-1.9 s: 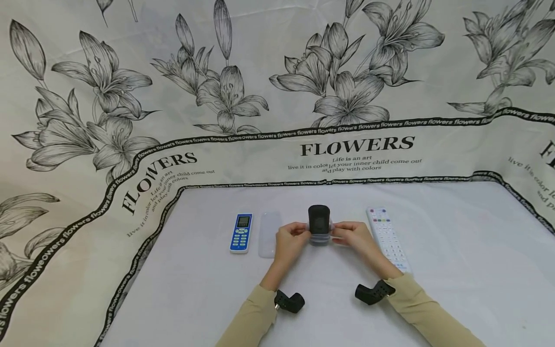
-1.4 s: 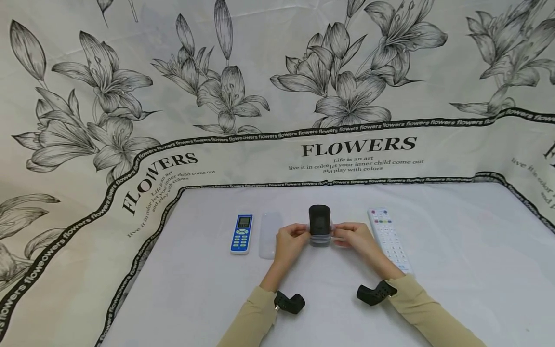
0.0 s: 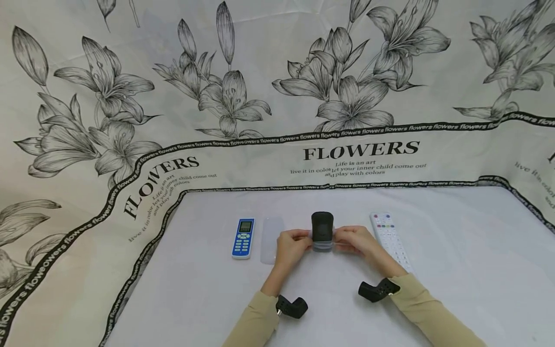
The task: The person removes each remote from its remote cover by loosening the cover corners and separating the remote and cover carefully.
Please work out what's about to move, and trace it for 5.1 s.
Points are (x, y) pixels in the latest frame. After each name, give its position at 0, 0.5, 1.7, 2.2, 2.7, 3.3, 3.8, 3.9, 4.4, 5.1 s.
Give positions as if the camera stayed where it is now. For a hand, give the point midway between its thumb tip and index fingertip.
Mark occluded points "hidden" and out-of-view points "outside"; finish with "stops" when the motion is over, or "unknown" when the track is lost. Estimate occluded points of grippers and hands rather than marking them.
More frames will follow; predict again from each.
black remote control: (323, 230) (323, 232) (323, 243) (324, 257) (325, 270) (324, 265) (325, 265) (325, 265) (324, 262) (324, 254)
right hand: (340, 235) (339, 234) (340, 239) (339, 245) (339, 247) (342, 235) (336, 230) (336, 230) (337, 228) (340, 221)

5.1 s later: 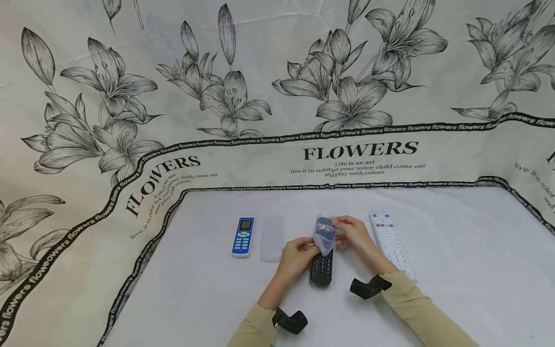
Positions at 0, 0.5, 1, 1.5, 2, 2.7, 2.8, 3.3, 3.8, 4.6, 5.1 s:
left hand: (326, 244) (328, 245) (330, 247) (331, 249) (332, 253) (335, 256) (336, 257) (335, 257) (334, 258) (331, 251) (331, 252)
right hand: (340, 220) (341, 217) (341, 215) (342, 213) (339, 213) (332, 216) (332, 216) (331, 214) (331, 211) (339, 212) (339, 210)

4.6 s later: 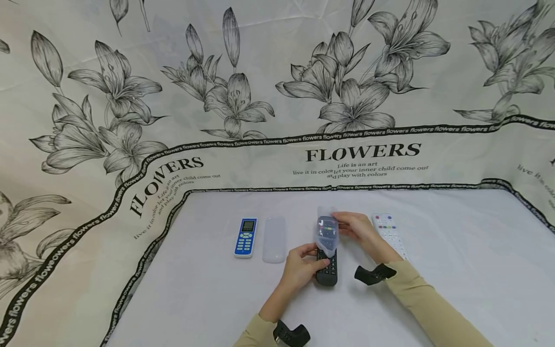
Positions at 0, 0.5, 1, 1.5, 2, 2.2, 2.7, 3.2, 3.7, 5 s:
black remote control: (327, 252) (327, 252) (328, 253) (327, 254) (328, 253) (328, 253) (328, 255) (333, 258) (323, 248) (316, 244)
translucent silicone remote cover: (327, 230) (327, 230) (328, 228) (328, 225) (328, 223) (329, 222) (330, 220) (335, 212) (335, 209) (336, 215)
left hand: (333, 252) (333, 253) (333, 255) (333, 255) (334, 253) (334, 254) (334, 255) (337, 258) (330, 248) (320, 242)
right hand: (341, 213) (341, 211) (342, 210) (342, 209) (340, 212) (341, 211) (342, 209) (348, 202) (350, 201) (348, 206)

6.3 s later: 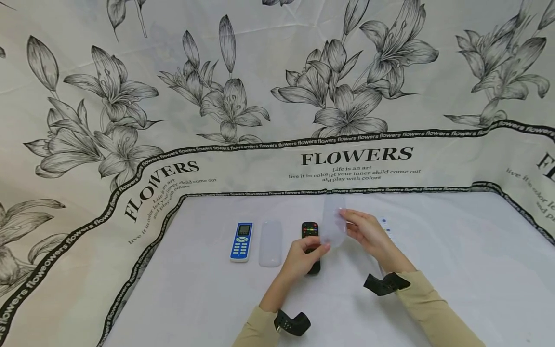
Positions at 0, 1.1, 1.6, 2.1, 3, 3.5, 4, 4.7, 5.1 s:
translucent silicone remote cover: (334, 221) (335, 224) (333, 223) (332, 222) (333, 221) (332, 221) (340, 222) (340, 240) (339, 246)
left hand: (336, 244) (338, 247) (333, 240) (329, 232) (330, 232) (329, 230) (340, 238) (343, 252) (340, 257)
right hand: (346, 211) (349, 215) (348, 215) (349, 215) (349, 213) (350, 212) (354, 208) (353, 219) (351, 230)

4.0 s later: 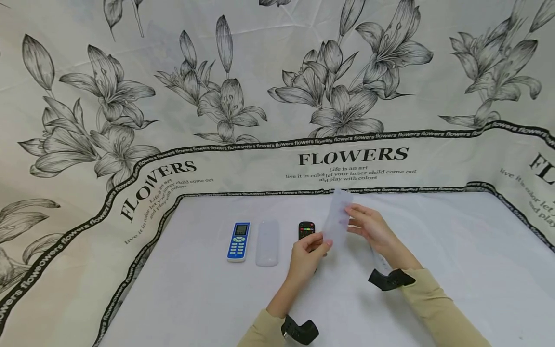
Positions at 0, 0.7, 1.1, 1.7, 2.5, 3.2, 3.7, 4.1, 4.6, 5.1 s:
translucent silicone remote cover: (336, 222) (336, 239) (336, 246) stops
white remote control in clear cover: (380, 255) (380, 255) (380, 255) (380, 255) (380, 255) (384, 251) (384, 251) (384, 251) (385, 250) (385, 245)
left hand: (337, 238) (339, 251) (337, 256) (335, 259) (361, 236) (377, 231) (380, 236) unknown
right hand: (350, 208) (350, 218) (348, 229) (348, 231) (374, 214) (403, 223) (401, 230) (398, 235) (396, 237) (401, 240)

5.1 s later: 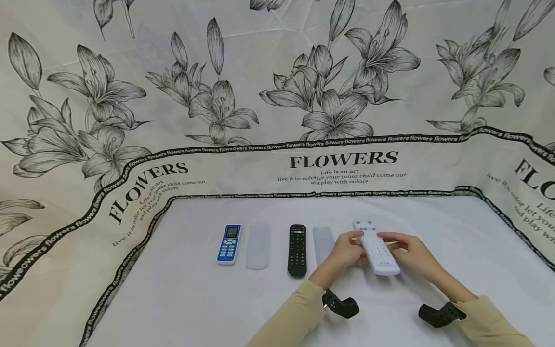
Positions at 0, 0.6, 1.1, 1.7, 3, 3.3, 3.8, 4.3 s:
white remote control in clear cover: (375, 248) (379, 237) (384, 230) (382, 223) (380, 241) (380, 247) (379, 255) (379, 260)
left hand: (372, 242) (376, 234) (379, 228) (381, 222) (376, 234) (373, 235) (377, 250) (373, 256)
right hand: (391, 243) (396, 233) (396, 228) (399, 221) (394, 228) (393, 235) (392, 244) (391, 247)

